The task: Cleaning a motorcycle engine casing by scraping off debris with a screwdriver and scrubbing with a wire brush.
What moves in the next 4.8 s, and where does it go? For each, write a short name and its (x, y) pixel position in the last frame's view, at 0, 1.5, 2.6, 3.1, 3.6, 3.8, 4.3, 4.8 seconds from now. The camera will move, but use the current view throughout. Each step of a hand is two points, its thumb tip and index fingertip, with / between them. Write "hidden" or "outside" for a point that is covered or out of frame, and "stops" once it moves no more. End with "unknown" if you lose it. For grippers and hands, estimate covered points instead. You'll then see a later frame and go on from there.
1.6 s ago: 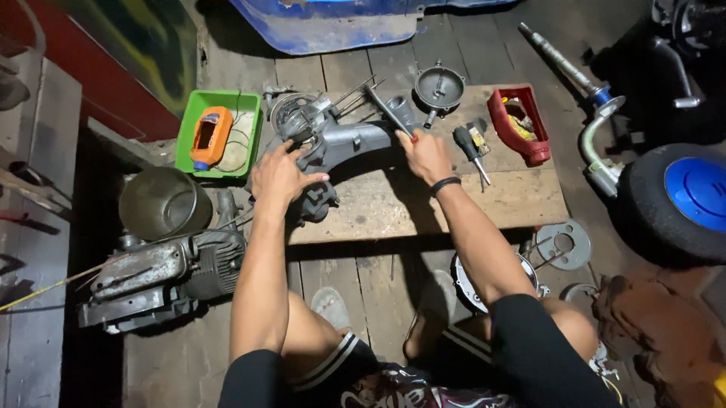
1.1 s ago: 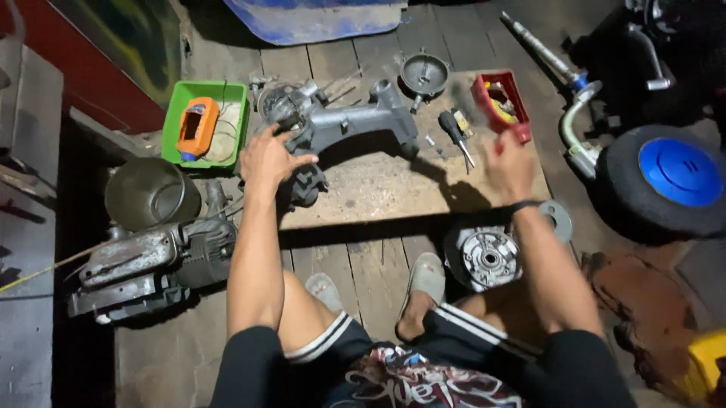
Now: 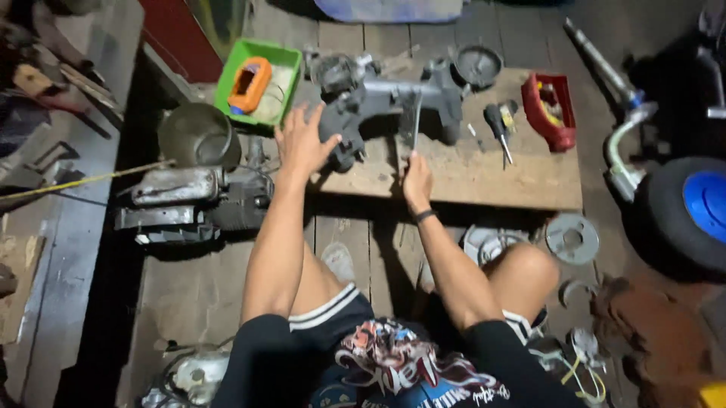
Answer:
wire brush with red handle: (413, 138) (432, 128) (347, 117) (372, 108) (357, 145) (353, 141) (385, 142) (480, 111)
grey metal engine casing: (372, 104) (364, 99) (384, 84) (384, 84) (384, 84) (384, 84) (384, 84) (375, 83)
left hand: (338, 138)/(323, 107) (344, 143)/(324, 108) (372, 136)/(369, 151) (383, 124)/(371, 141) (372, 153)/(358, 175) (365, 152)/(354, 171) (400, 155)/(380, 181) (341, 122)/(328, 102)
right hand: (410, 155)/(403, 166) (433, 141)/(438, 155) (365, 159)/(342, 158) (226, 109)/(54, 128) (613, 264)/(614, 253) (590, 253)/(589, 231) (377, 193)/(384, 176) (477, 144)/(487, 141)

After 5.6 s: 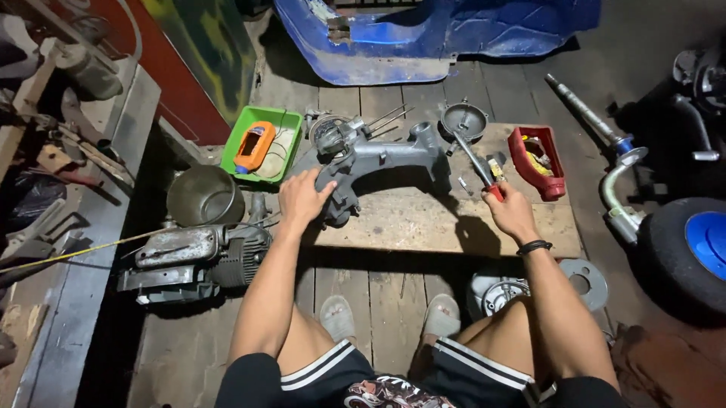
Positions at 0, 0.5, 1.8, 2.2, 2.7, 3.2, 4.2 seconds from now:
wire brush with red handle: (481, 172) (474, 177) (415, 188) (433, 177) (403, 206) (376, 157) (379, 147)
grey metal engine casing: (363, 158) (360, 159) (361, 161) (358, 163) (352, 154) (342, 145) (346, 149)
left hand: (334, 185)/(320, 172) (335, 184)/(322, 171) (338, 184)/(325, 170) (340, 188)/(326, 172) (346, 182)/(331, 164) (344, 181)/(335, 168) (349, 189)/(335, 169)
right hand: (484, 198)/(490, 193) (481, 203)/(486, 196) (428, 210)/(432, 200) (437, 200)/(443, 199) (404, 222)/(409, 218) (379, 180)/(380, 173) (386, 163)/(396, 169)

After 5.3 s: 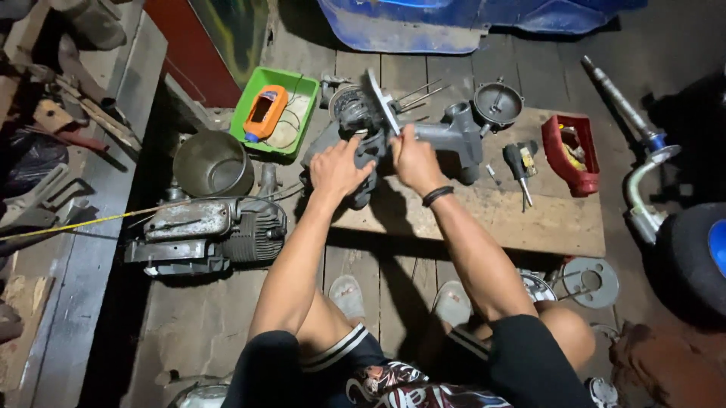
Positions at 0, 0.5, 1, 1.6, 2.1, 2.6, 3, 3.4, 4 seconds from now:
wire brush with red handle: (389, 117) (399, 112) (406, 113) (408, 105) (404, 109) (407, 110) (391, 116) (406, 113) (410, 111)
right hand: (396, 135)/(405, 137) (399, 134)/(408, 135) (405, 133)/(413, 136) (408, 132)/(415, 133) (398, 135)/(408, 136) (399, 134)/(409, 131) (392, 139)/(401, 125) (401, 140)/(410, 123) (403, 136)/(409, 120)

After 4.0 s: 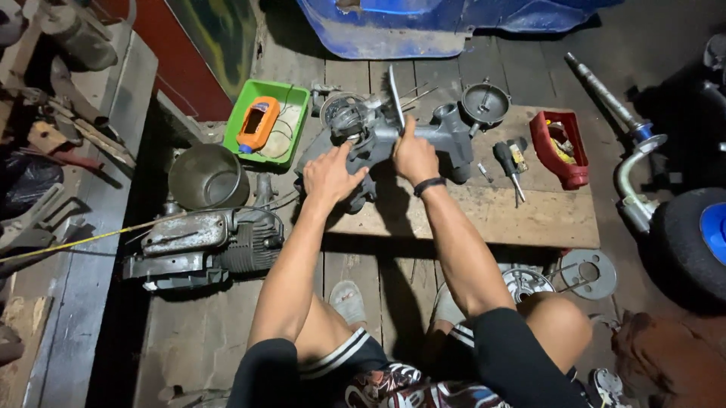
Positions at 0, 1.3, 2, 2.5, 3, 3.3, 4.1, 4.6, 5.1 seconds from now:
wire brush with red handle: (400, 113) (400, 110) (401, 110) (400, 109) (379, 114) (403, 108) (385, 114) (382, 117) (406, 114)
right hand: (395, 139)/(400, 123) (400, 142)/(408, 122) (405, 140)/(413, 126) (403, 142)/(413, 114) (387, 143)/(395, 120) (403, 135)/(414, 112) (390, 139)/(399, 124) (388, 142)/(397, 120) (411, 140)/(419, 124)

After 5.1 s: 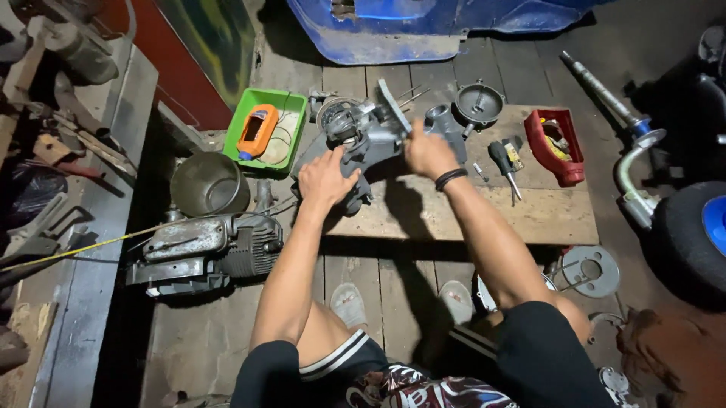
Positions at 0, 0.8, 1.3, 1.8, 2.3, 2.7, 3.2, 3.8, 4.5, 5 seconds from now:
wire brush with red handle: (402, 119) (424, 127) (439, 143) (423, 160) (428, 172) (427, 168) (428, 170) (408, 143) (435, 154) (479, 126)
right hand: (406, 144)/(414, 128) (424, 150)/(433, 142) (436, 169)/(447, 167) (425, 185)/(436, 179) (427, 193)/(436, 191) (424, 188)/(434, 188) (427, 192)/(436, 192) (422, 171)/(421, 151) (452, 180)/(448, 164) (479, 161)/(493, 149)

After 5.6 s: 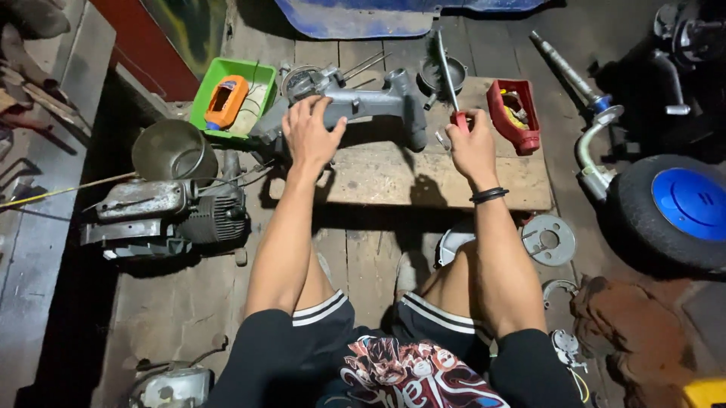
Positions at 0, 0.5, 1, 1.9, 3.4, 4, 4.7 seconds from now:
left hand: (343, 121)/(330, 101) (376, 122)/(365, 106) (379, 124)/(370, 108) (375, 135)/(368, 115) (330, 118)/(308, 96) (334, 115)/(316, 93) (342, 119)/(326, 91)
right hand: (450, 126)/(460, 116) (465, 131)/(472, 121) (465, 127)/(471, 118) (451, 122)/(457, 111) stops

